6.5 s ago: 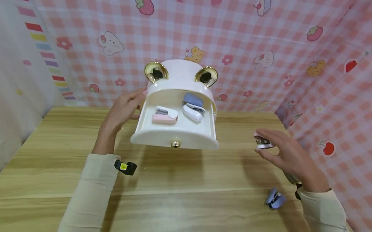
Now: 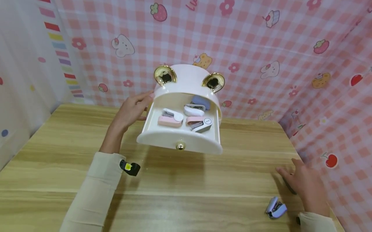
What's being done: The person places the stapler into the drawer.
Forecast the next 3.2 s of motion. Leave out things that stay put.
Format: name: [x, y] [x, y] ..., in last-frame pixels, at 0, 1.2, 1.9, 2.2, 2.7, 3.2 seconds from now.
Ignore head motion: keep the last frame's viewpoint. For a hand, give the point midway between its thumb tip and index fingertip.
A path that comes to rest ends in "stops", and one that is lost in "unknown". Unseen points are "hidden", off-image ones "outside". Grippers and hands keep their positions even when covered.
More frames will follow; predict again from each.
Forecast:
dark grey and white mini stapler: [291, 185] [291, 174] [295, 158] [294, 142] [268, 120] [235, 108]
right hand: [279, 162] [285, 171] [289, 157] [286, 142] [262, 118] [231, 107]

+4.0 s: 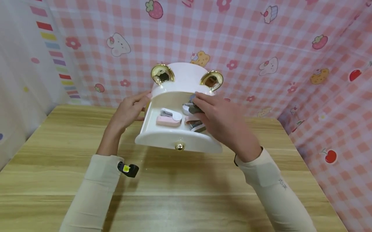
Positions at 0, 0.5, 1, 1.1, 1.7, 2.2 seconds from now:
dark grey and white mini stapler: hidden [179, 111] [172, 108] [170, 109] [170, 113] [170, 113]

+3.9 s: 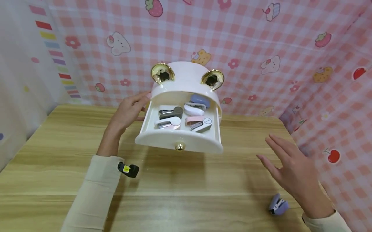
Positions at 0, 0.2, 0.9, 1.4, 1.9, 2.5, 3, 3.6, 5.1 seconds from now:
blue mini stapler: [278, 205] [278, 205] [276, 206] [273, 206] [274, 204] [269, 200] [265, 188] [266, 154] [212, 124]

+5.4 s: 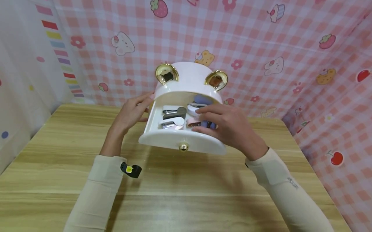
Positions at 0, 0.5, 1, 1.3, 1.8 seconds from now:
blue mini stapler: [208, 124] [194, 113] [195, 118] [189, 128] [189, 128]
right hand: [193, 126] [187, 114] [203, 115] [210, 115] [221, 122]

